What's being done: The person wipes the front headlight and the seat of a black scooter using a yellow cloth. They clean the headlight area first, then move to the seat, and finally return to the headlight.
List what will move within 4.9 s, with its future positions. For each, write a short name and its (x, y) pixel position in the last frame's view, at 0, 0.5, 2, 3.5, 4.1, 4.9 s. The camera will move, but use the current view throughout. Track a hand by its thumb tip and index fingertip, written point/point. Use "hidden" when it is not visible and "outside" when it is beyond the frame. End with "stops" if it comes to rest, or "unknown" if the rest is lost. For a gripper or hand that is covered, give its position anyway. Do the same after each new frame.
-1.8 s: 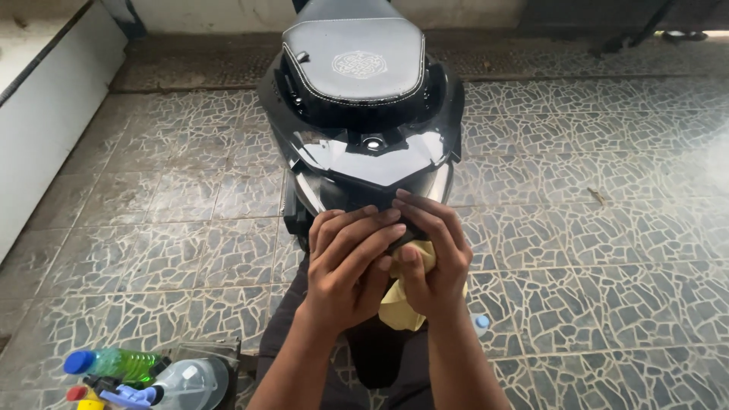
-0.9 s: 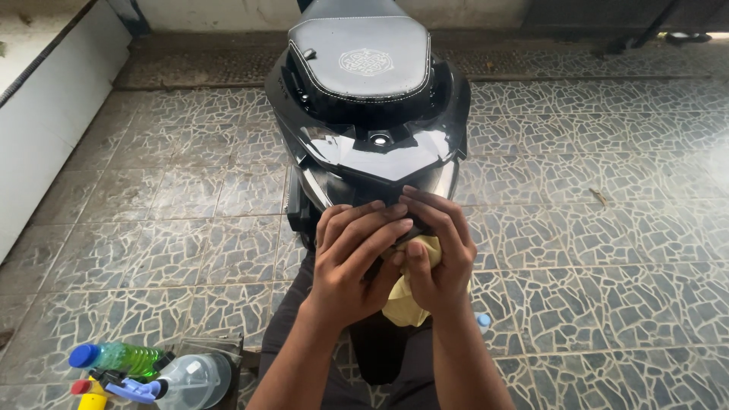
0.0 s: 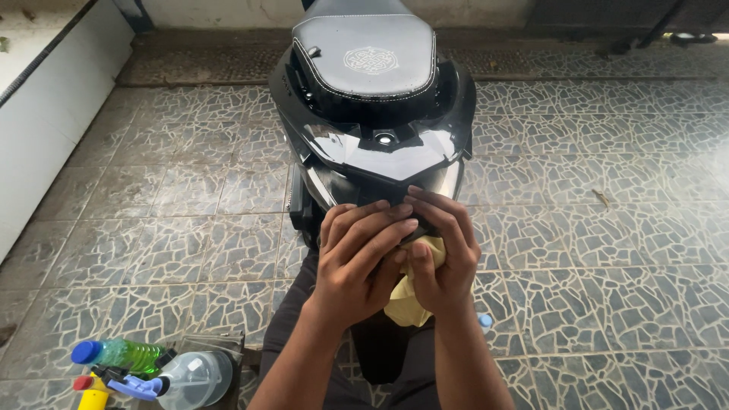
yellow cloth: (410, 285) (409, 287) (327, 282) (349, 242) (325, 242) (346, 243)
left hand: (405, 247)/(417, 220) (407, 248)/(417, 221) (424, 259)/(409, 217) (361, 232)/(367, 215) (320, 231)/(326, 194) (349, 240)/(350, 199)
right hand: (419, 245)/(413, 204) (420, 248)/(418, 199) (443, 239)/(408, 195) (433, 233)/(408, 199) (454, 227)/(423, 191) (463, 225)/(433, 186)

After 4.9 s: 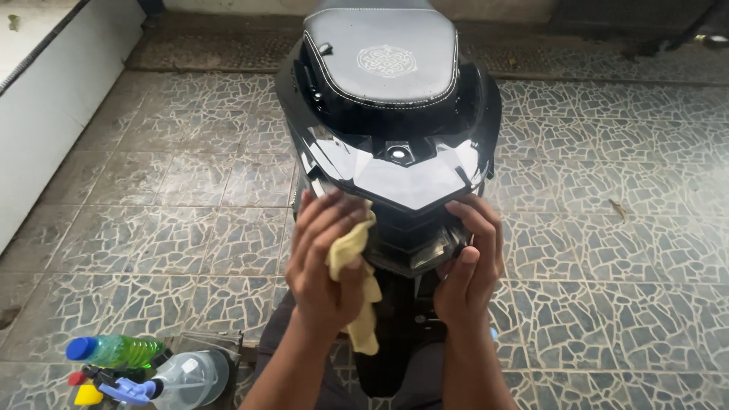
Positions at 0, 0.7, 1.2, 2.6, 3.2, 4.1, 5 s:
yellow cloth: (354, 264) (320, 200) (321, 190) (305, 171) (304, 186) (291, 179) (285, 170)
left hand: (357, 262)/(360, 215) (396, 106)/(389, 132) (397, 112)/(386, 127) (384, 49)/(386, 49) (386, 74)/(389, 68) (398, 63)/(400, 53) (389, 59)/(375, 51)
right hand: (484, 252)/(451, 204) (428, 154)/(402, 95) (459, 123)/(414, 113) (398, 68)/(398, 38) (380, 108)/(383, 58) (386, 83)/(381, 50) (386, 89)/(384, 50)

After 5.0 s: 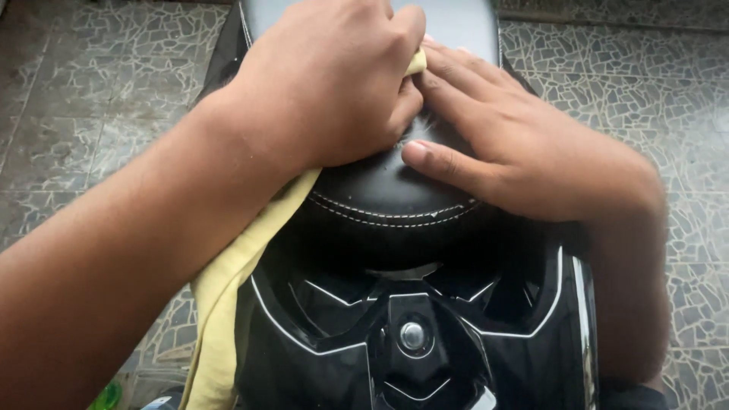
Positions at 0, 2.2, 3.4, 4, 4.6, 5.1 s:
yellow cloth: (233, 268) outside outside outside (573, 394) (566, 345)
left hand: (406, 81)/(382, 62) outside outside outside outside outside
right hand: (405, 160)/(399, 69) outside outside outside/(546, 355) outside/(517, 336) (620, 357)/(508, 300)

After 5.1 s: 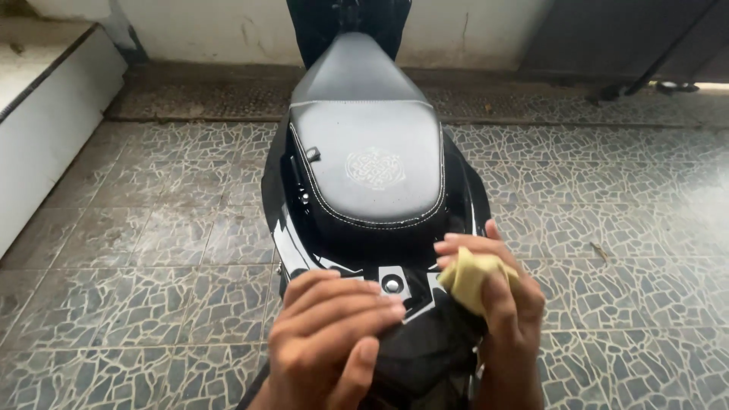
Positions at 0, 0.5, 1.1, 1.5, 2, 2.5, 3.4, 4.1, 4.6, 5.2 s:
yellow cloth: (473, 277) (439, 280) (486, 372) (487, 313) (471, 257) (443, 198) (440, 203) (442, 194) (472, 136) (474, 232)
left hand: (370, 333)/(401, 309) (420, 293)/(398, 222) (404, 226)/(390, 173) (397, 198)/(398, 153) (391, 156)/(386, 123) (386, 119)/(377, 92) (386, 105)/(375, 93) (375, 124)/(372, 100) (424, 209)/(411, 165) (467, 323)/(435, 247)
right hand: (492, 271)/(443, 261) (454, 287)/(435, 237) (378, 189)/(368, 173) (368, 154)/(366, 164) (369, 118)/(368, 124) (366, 80)/(371, 98) (365, 78)/(375, 97) (362, 104)/(368, 100) (397, 184)/(413, 180) (491, 222)/(487, 202)

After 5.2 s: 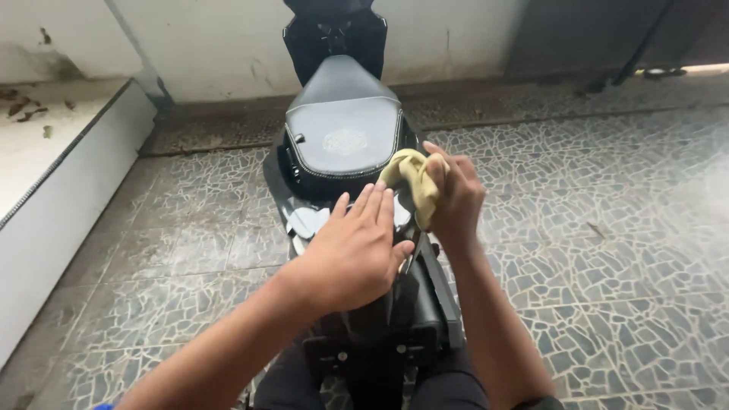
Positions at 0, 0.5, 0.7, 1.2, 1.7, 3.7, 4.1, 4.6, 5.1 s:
yellow cloth: (415, 180) (429, 154) (444, 159) (450, 161) (433, 236) (416, 280) (319, 318) (276, 264) (286, 231)
left hand: (409, 245)/(387, 196) (437, 260)/(431, 174) (429, 221)/(428, 166) (419, 216)/(424, 172) (421, 202)/(417, 178) (341, 297)/(342, 265) (283, 334)/(311, 284) (265, 285)/(255, 260) (302, 254)/(306, 245)
right hand: (425, 169)/(422, 156) (439, 162)/(444, 158) (441, 175)/(447, 172) (439, 163)/(452, 171) (411, 256)/(419, 236) (410, 279)/(424, 276) (285, 349)/(311, 316) (305, 309)/(310, 266) (316, 272)/(323, 258)

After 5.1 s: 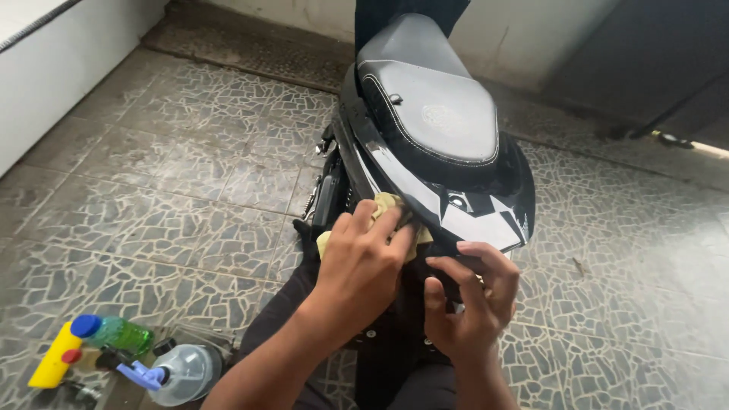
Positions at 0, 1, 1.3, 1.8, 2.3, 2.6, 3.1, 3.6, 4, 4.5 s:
yellow cloth: (385, 216) (364, 245) (394, 299) (387, 302) (377, 288) (412, 330) (465, 365) (467, 309) (455, 326) (460, 338)
left hand: (398, 247)/(402, 238) (376, 265)/(371, 235) (403, 310)/(375, 270) (394, 323)/(364, 281) (401, 314)/(364, 277) (430, 362)/(394, 310) outside/(474, 364) (443, 346)/(426, 311) (433, 368)/(437, 319) (451, 329)/(448, 299)
right hand: (435, 278)/(432, 261) (497, 312)/(491, 263) (488, 309)/(495, 266) (476, 311)/(496, 274) (475, 306)/(490, 275) (471, 304)/(488, 276) (474, 376)/(481, 319) (493, 306)/(503, 290) (487, 334)/(485, 311) (454, 318)/(468, 276)

